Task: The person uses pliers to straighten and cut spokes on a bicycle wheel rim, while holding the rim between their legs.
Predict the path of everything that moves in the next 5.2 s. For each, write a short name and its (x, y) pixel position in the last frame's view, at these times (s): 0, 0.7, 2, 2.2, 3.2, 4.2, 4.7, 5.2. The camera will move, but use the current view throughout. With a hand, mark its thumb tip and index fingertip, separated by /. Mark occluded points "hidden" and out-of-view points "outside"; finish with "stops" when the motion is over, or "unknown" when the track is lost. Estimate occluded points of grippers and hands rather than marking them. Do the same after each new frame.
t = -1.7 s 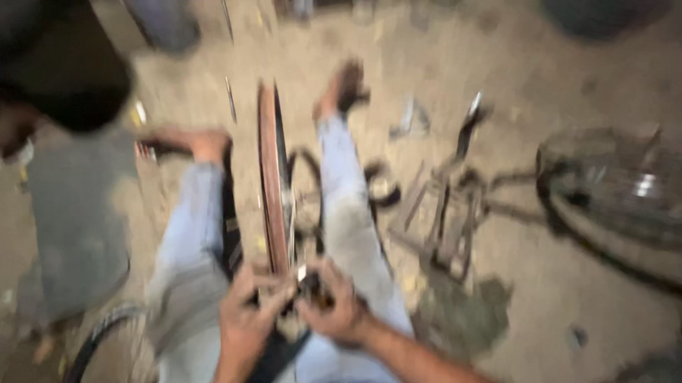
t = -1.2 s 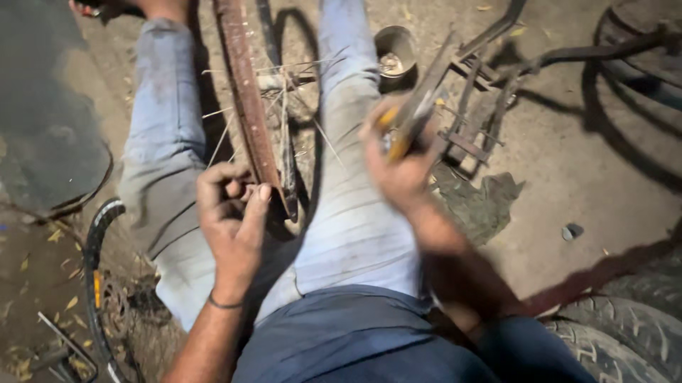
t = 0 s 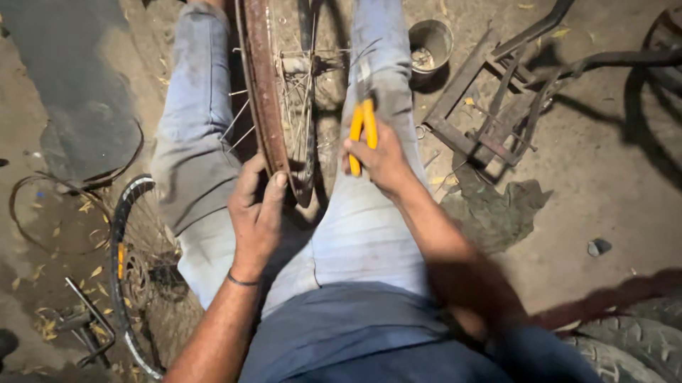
rusty bicycle wheel rim with spokes: (275, 74) (266, 81) (293, 88) (278, 93) (256, 90) (202, 92) (212, 80) (251, 91)
yellow-handled pliers: (363, 115) (330, 157) (316, 205) (301, 184) (302, 164) (248, 207) (256, 201) (452, 73)
left hand: (284, 177)/(281, 156) (255, 142)/(251, 128) (271, 205)/(268, 191) (264, 194)/(263, 179) (257, 160)/(260, 148) (266, 176)/(252, 175) (277, 185)/(253, 163) (257, 153)/(242, 129)
right hand: (347, 136)/(348, 115) (342, 187)/(323, 171) (317, 220)/(319, 219) (306, 209)/(309, 195) (322, 177)/(312, 165) (257, 198)/(244, 171) (263, 186)/(258, 157) (433, 80)/(461, 62)

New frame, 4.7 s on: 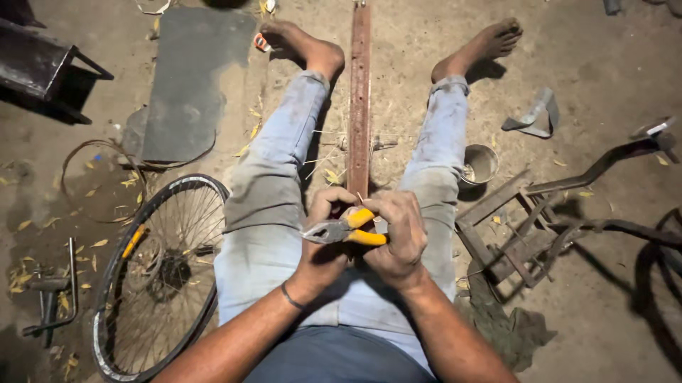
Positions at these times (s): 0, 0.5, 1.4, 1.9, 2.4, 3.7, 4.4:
rusty bicycle wheel rim with spokes: (359, 133) (372, 150) (382, 145) (385, 146) (410, 141) (387, 165) (396, 160)
yellow-handled pliers: (346, 229) (516, 199) (379, 225) (378, 217) (378, 233) (431, 170) (381, 226)
left hand: (361, 224)/(351, 200) (354, 194)/(350, 172) (357, 180)/(356, 154) (367, 185)/(369, 155) (369, 204)/(375, 174) (359, 218)/(357, 190) (366, 203)/(359, 174)
right hand: (352, 220)/(370, 197) (498, 198)/(526, 194) (384, 259)/(364, 247) (392, 238)/(369, 239) (371, 248)/(352, 248) (420, 186)/(428, 179) (380, 249)/(370, 244)

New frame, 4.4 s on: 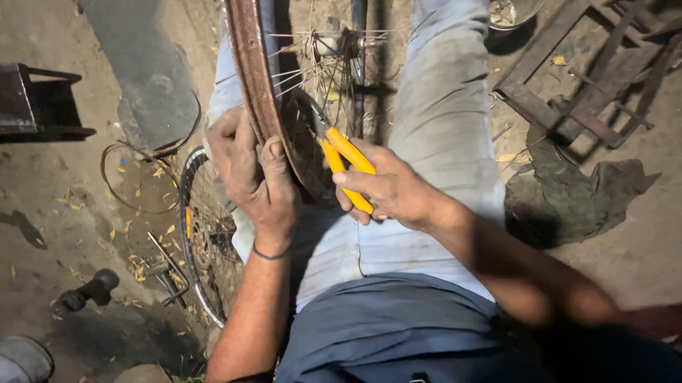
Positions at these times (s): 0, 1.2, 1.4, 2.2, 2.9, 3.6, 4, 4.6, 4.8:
rusty bicycle wheel rim with spokes: (288, 59) (294, 60) (290, 60) (268, 50) (294, 46) (264, 37) (275, 34) (280, 2) (272, 7)
yellow-handled pliers: (335, 146) (324, 159) (328, 151) (337, 173) (568, 33) (344, 134) (314, 124) (332, 123) (328, 129)
left hand: (276, 140)/(247, 106) (286, 146)/(280, 132) (288, 149)/(280, 136) (299, 159)/(298, 152) (319, 151)/(314, 140) (241, 102)/(242, 103) (257, 113)/(259, 124) (264, 115)/(263, 118) (259, 114)/(259, 117)
right hand: (340, 176)/(335, 170) (331, 200)/(326, 188) (326, 190)/(329, 180) (314, 161)/(312, 141) (507, 19)/outside (362, 164)/(340, 142) (337, 146)/(317, 139) (324, 155)/(329, 160) (324, 144)/(311, 137)

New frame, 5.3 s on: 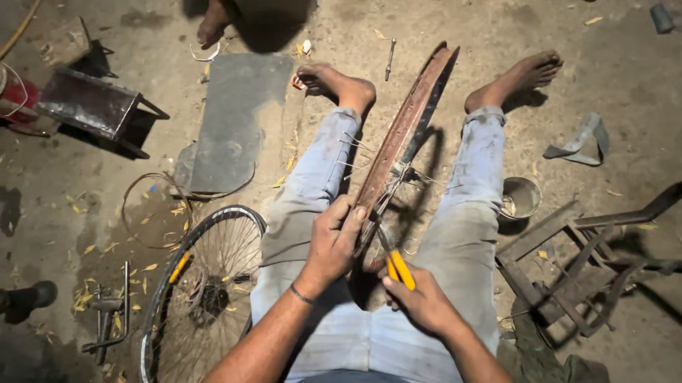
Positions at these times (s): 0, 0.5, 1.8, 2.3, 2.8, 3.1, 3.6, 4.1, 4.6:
yellow-handled pliers: (392, 259) (409, 228) (385, 235) (387, 223) (382, 225) (382, 224) (400, 207) (397, 211) (406, 212)
left hand: (359, 212)/(364, 213) (362, 205)/(353, 190) (359, 206)/(350, 201) (364, 207)/(341, 174) (366, 208)/(346, 175) (362, 208)/(349, 177) (368, 214)/(348, 179) (362, 214)/(340, 182) (359, 221)/(362, 207)
right hand: (380, 285)/(374, 281) (412, 265)/(408, 225) (394, 261)/(376, 236) (395, 247)/(379, 227) (389, 253)/(376, 228) (385, 249)/(378, 230) (400, 226)/(391, 223) (396, 242)/(387, 236) (404, 250)/(396, 226)

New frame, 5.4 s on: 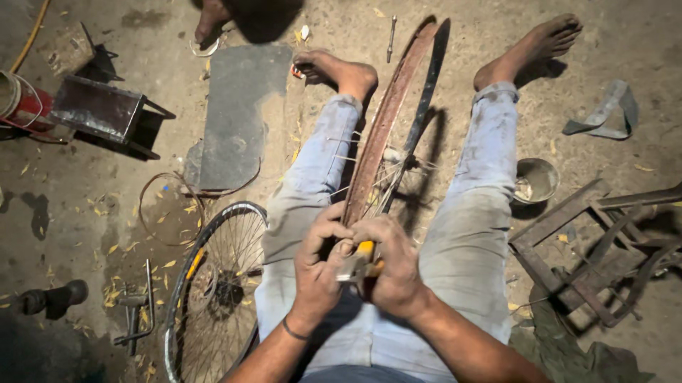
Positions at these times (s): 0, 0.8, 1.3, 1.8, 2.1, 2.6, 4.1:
rusty bicycle wheel rim with spokes: (386, 149) (387, 155) (390, 160) (399, 164) (400, 166) (383, 168) (398, 170)
yellow-handled pliers: (361, 261) (527, 220) (386, 251) (384, 248) (381, 252) (376, 245) (593, 218)
left hand: (351, 244)/(347, 229) (350, 233)/(353, 221) (354, 209)/(351, 183) (356, 226)/(357, 202) (358, 242)/(357, 215) (353, 219)/(355, 206) (383, 237)/(376, 222)
right hand: (347, 248)/(357, 235) (504, 246)/(518, 229) (395, 276)/(379, 262) (381, 272)/(371, 265) (373, 274)/(373, 280) (372, 258)/(377, 254) (570, 207)/(611, 204)

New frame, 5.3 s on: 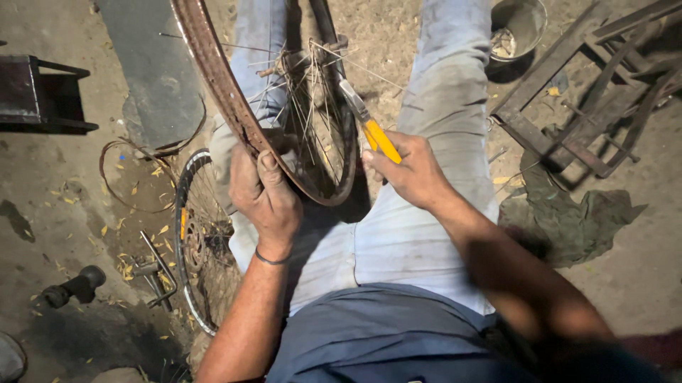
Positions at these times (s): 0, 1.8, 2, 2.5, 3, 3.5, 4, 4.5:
rusty bicycle wheel rim with spokes: (272, 74) (307, 122) (290, 120) (312, 96) (284, 110) (275, 111) (261, 113) (288, 108)
yellow-handled pliers: (369, 126) (354, 49) (345, 53) (350, 55) (340, 72) (325, 75) (358, 90) (350, 127)
left hand: (267, 151)/(277, 136) (255, 61)/(252, 30) (229, 142)/(216, 134) (284, 120)/(283, 118) (224, 103)/(210, 99) (249, 154)/(250, 134) (258, 123)/(257, 121) (224, 85)/(240, 113)
right hand: (367, 154)/(371, 157) (334, 116)/(344, 108) (326, 119)/(334, 100) (335, 119)/(347, 108) (330, 135)/(333, 111) (324, 127)/(324, 117) (343, 118)/(344, 116) (361, 171)/(331, 148)

